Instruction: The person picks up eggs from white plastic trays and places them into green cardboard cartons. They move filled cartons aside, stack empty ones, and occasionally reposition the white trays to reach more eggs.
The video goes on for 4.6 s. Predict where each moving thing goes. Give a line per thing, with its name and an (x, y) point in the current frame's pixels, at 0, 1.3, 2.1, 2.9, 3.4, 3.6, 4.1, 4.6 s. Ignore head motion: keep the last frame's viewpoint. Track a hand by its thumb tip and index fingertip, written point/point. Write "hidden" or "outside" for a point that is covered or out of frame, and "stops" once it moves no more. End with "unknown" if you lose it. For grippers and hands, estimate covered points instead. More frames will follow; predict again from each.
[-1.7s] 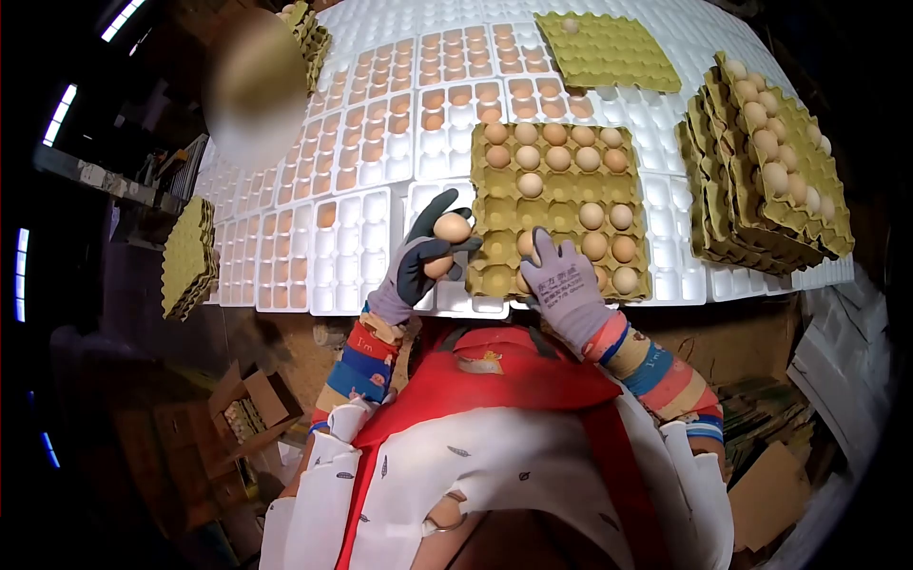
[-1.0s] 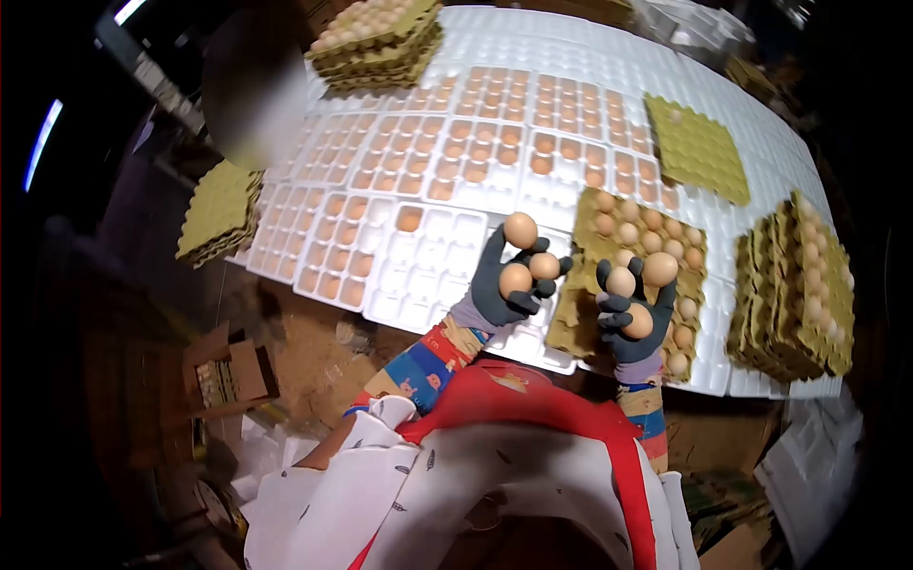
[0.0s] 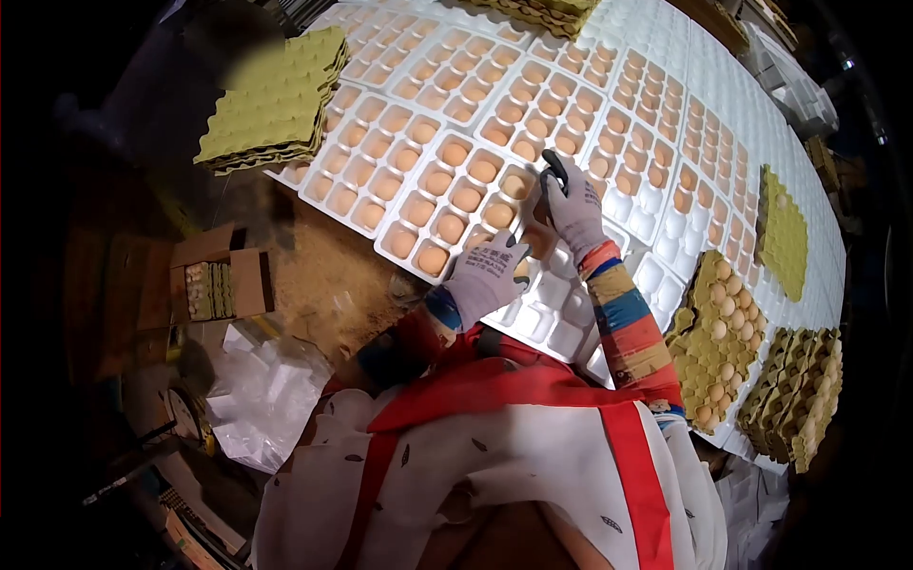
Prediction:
handful of eggs: hidden (723, 335) (702, 347) (721, 411) (727, 406) (721, 397) (680, 373) (544, 270)
handful of eggs: hidden (732, 374) (743, 408) (744, 408) (751, 438) (751, 437) (733, 386) (604, 276)
left hand: (524, 274)/(520, 239) (711, 350)/(731, 330) (736, 309)/(735, 300) (711, 427)/(716, 410) (730, 405)/(740, 386) (716, 409)/(726, 386) (684, 365)/(693, 360) (563, 285)/(559, 254)
right hand: (545, 184)/(546, 160) (735, 368)/(741, 364) (757, 407)/(757, 390) (737, 420)/(746, 406) (762, 441)/(763, 427) (760, 442)/(762, 430) (749, 384)/(737, 370) (613, 267)/(617, 243)

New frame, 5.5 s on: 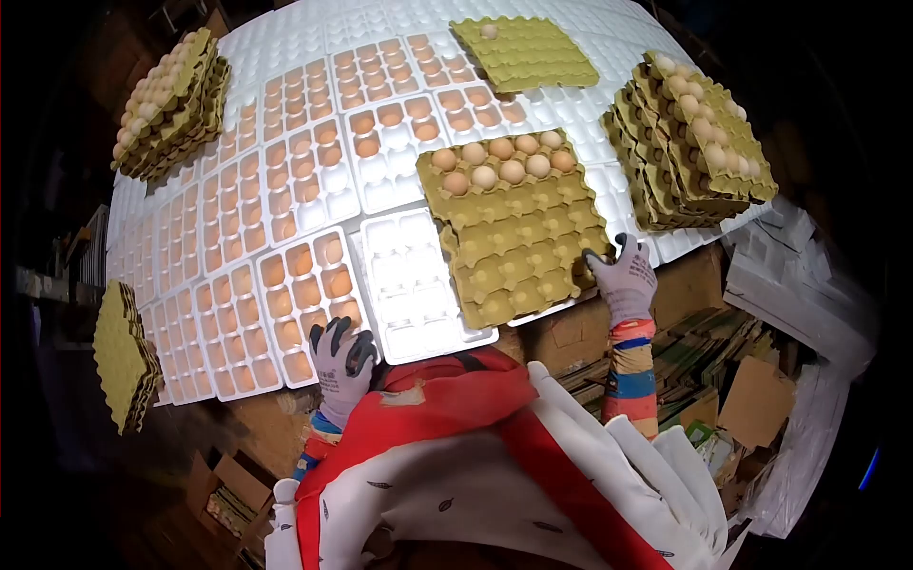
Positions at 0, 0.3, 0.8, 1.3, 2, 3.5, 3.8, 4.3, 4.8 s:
handful of eggs: (454, 177) (450, 174) (435, 183) (461, 162) (498, 171) (346, 246) (385, 251) hidden hidden
handful of eggs: (593, 268) (640, 246) (577, 154) (545, 159) (591, 177) (385, 257) hidden hidden hidden
handful of eggs: hidden hidden hidden hidden hidden (450, 157) (450, 157) (447, 159) (503, 145)
handful of eggs: hidden hidden hidden hidden hidden (521, 141) (521, 141) (586, 140) (586, 137)
left hand: (368, 352)/(365, 333) (470, 209)/(459, 166) (448, 158)/(448, 150) (469, 144)/(467, 123) (488, 153)/(520, 139) (352, 247)/(348, 219) (391, 248)/(392, 226) (450, 168)/(447, 149) (519, 155)/(501, 138)
right hand: (582, 257)/(609, 240) (650, 239)/(640, 234) (583, 161)/(578, 140) (549, 180)/(543, 150) (610, 152)/(577, 151) (390, 229)/(371, 204) (476, 175)/(473, 145) (586, 123)/(580, 119) (579, 136)/(568, 114)

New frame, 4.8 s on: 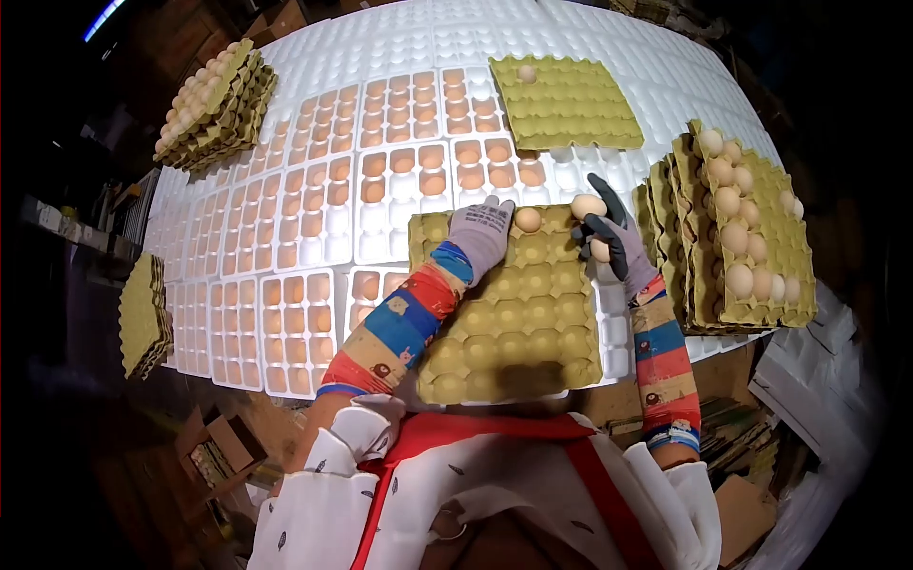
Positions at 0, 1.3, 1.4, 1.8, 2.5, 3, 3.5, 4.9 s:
green cardboard egg tray: (511, 304) (511, 304) (511, 304) (511, 304) (494, 288) (329, 247) (121, 306) (134, 311)
handful of eggs: (499, 218) (301, 243) (298, 234) (300, 238) hidden hidden hidden hidden
handful of eggs: (592, 224) (354, 226) (342, 221) hidden hidden hidden hidden hidden
left hand: (512, 233)/(501, 209) (304, 231)/(301, 211) (302, 234)/(299, 213) (313, 240)/(309, 220) (379, 322)/(362, 291) (261, 340)/(241, 310) (102, 350)/(102, 347) (237, 355)/(225, 321)
right hand: (581, 223)/(577, 193) (348, 250)/(351, 236) (329, 231)/(331, 217) (362, 220)/(364, 191) (573, 290)/(575, 282) (419, 260)/(423, 240) (115, 297)/(123, 292) (433, 309)/(474, 298)

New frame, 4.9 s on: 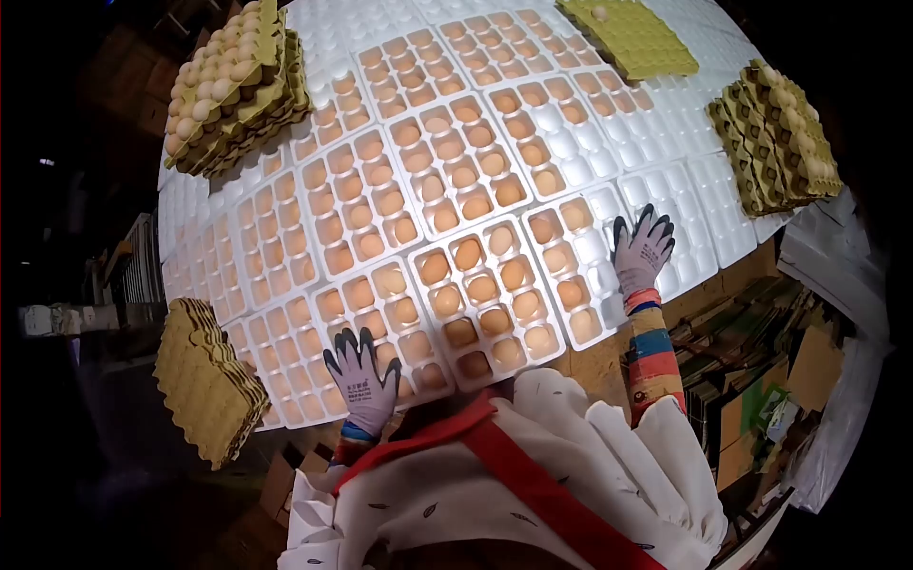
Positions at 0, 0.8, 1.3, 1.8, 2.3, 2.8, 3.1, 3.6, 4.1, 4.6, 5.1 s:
stack of green trays filled with eggs: (233, 88) (233, 88) (250, 78) (263, 80) (280, 87) (468, 202) (470, 213) stops
green cardboard tray of eggs: hidden hidden hidden hidden hidden (229, 109) (229, 109) (232, 108) (235, 92) (286, 161) (353, 183)
left hand: (395, 367)/(364, 331) (133, 166)/(159, 158) (175, 116)/(190, 109) (189, 109)/(199, 104) (187, 112)/(192, 102) (293, 231)/(292, 209) (205, 170)/(219, 164) (194, 120)/(214, 121) (186, 121)/(199, 115) (207, 215)/(209, 171) (282, 346)/(234, 289)
right hand: (622, 227)/(653, 208) (314, 33)/(312, 64) (305, 22)/(310, 40) (317, 43)/(329, 56) (350, 44)/(371, 47) (538, 194)/(547, 194) (553, 98)/(552, 108) (250, 78)/(277, 66) (248, 72)/(261, 50) (342, 97)/(352, 73) (349, 332)/(315, 266)

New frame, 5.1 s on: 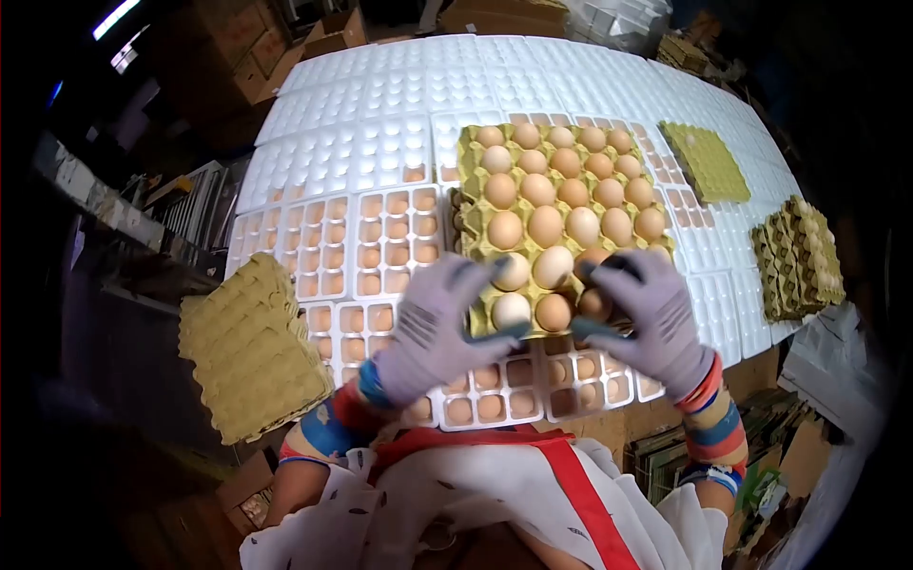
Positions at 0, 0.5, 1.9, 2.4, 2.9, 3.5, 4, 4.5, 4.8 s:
handful of eggs: (511, 306) (410, 278) (501, 211) (401, 191) (329, 184) (338, 161) (355, 169) hidden hidden
handful of eggs: (596, 299) (628, 299) (603, 213) (410, 311) (359, 176) (383, 159) hidden hidden hidden
handful of eggs: hidden hidden hidden hidden hidden hidden hidden (522, 184) (583, 219)
handful of eggs: hidden hidden hidden hidden hidden hidden hidden (596, 264) (683, 329)
left hand: (506, 319)/(495, 252) (417, 249)/(428, 213) (516, 136)/(515, 108) (324, 309)/(324, 290) (335, 190)/(335, 171) (346, 155)/(353, 145) (376, 164)/(376, 155) (539, 199)/(549, 167) (590, 226)/(593, 195)
right hand: (600, 312)/(607, 257) (609, 279)/(605, 262) (620, 218)/(610, 179) (443, 290)/(399, 275) (351, 188)/(368, 171) (380, 149)/(378, 135) (304, 242)/(306, 209) (584, 262)/(611, 244) (681, 296)/(671, 279)

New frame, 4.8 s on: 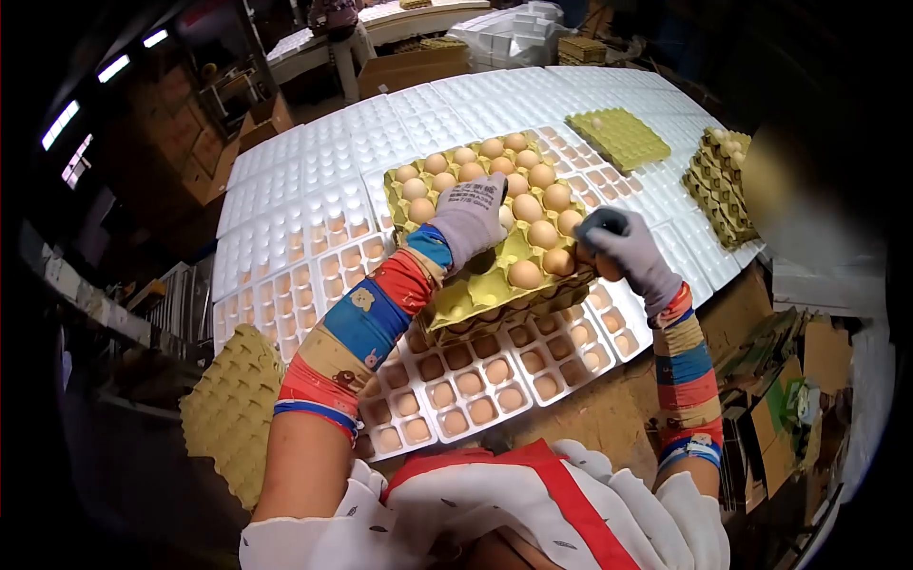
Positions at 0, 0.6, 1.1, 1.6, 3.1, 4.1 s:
handful of eggs: (492, 211) (525, 268) (413, 210) (343, 216) (261, 237) hidden
handful of eggs: (605, 262) (577, 228) (537, 222) (512, 205) (281, 227) hidden
left hand: (498, 213)/(495, 189) (535, 267)/(527, 230) (433, 209)/(420, 187) (315, 210)/(358, 193) (259, 224)/(257, 226) (376, 195)/(375, 168)
right hand: (588, 235)/(578, 227) (582, 215)/(558, 194) (560, 249)/(542, 217) (535, 157)/(478, 174) (272, 217)/(269, 205) (445, 213)/(451, 186)

